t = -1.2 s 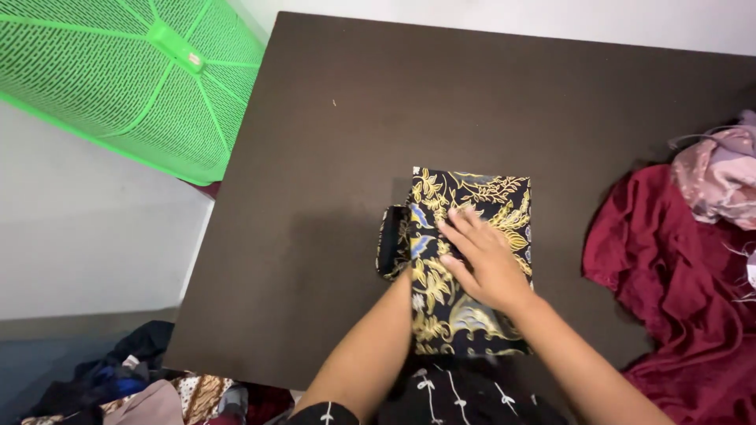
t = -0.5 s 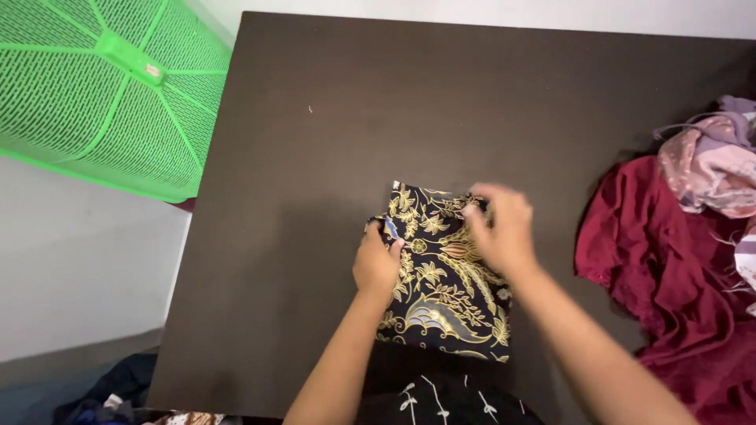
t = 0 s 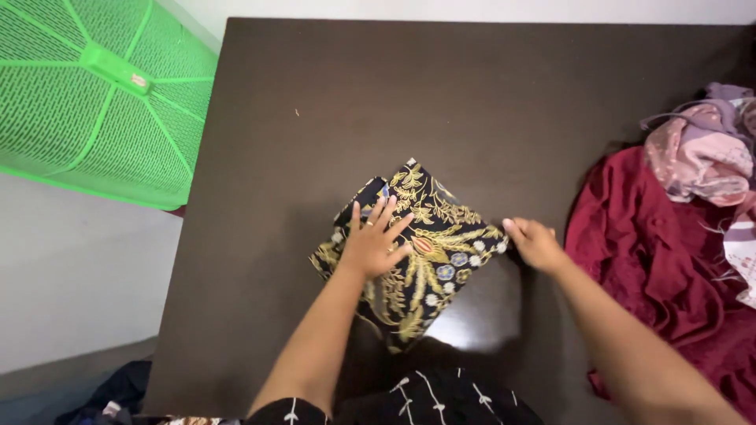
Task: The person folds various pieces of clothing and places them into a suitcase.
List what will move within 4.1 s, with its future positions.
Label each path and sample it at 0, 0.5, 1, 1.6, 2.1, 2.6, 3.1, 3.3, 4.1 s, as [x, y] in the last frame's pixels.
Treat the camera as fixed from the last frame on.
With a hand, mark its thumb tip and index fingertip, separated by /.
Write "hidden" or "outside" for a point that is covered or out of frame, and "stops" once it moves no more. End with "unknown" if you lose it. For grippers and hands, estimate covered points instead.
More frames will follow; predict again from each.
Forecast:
black and gold batik shirt: [410, 251] [406, 244] [393, 246] [409, 248] [413, 246] [413, 263] [404, 256] [404, 256] [410, 198]
left hand: [412, 244]/[407, 211] [463, 289]/[448, 240] [449, 299]/[434, 260] [341, 290]/[328, 289] [369, 312]/[357, 309] [344, 335]/[329, 321] [363, 267]/[338, 244] [387, 245]/[367, 216] [349, 193]/[323, 164]
right hand: [503, 218]/[503, 234] [487, 245]/[495, 254] [453, 253]/[456, 237] [491, 263]/[496, 253] [490, 266]/[496, 264] [503, 278]/[511, 272] [461, 241]/[474, 214] [425, 232]/[432, 202] [485, 169]/[503, 138]

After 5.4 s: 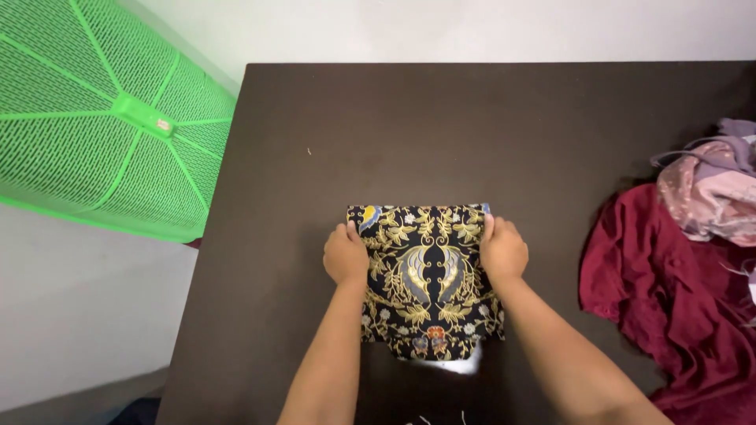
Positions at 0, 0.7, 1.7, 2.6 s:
black and gold batik shirt: [428, 279] [435, 276] [428, 286] [592, 408]
left hand: [353, 224]/[348, 237] [356, 202]/[356, 215] [392, 297]/[381, 268] [511, 351]/[511, 340]
right hand: [486, 217]/[489, 230] [493, 195]/[495, 210] [466, 293]/[479, 258] outside

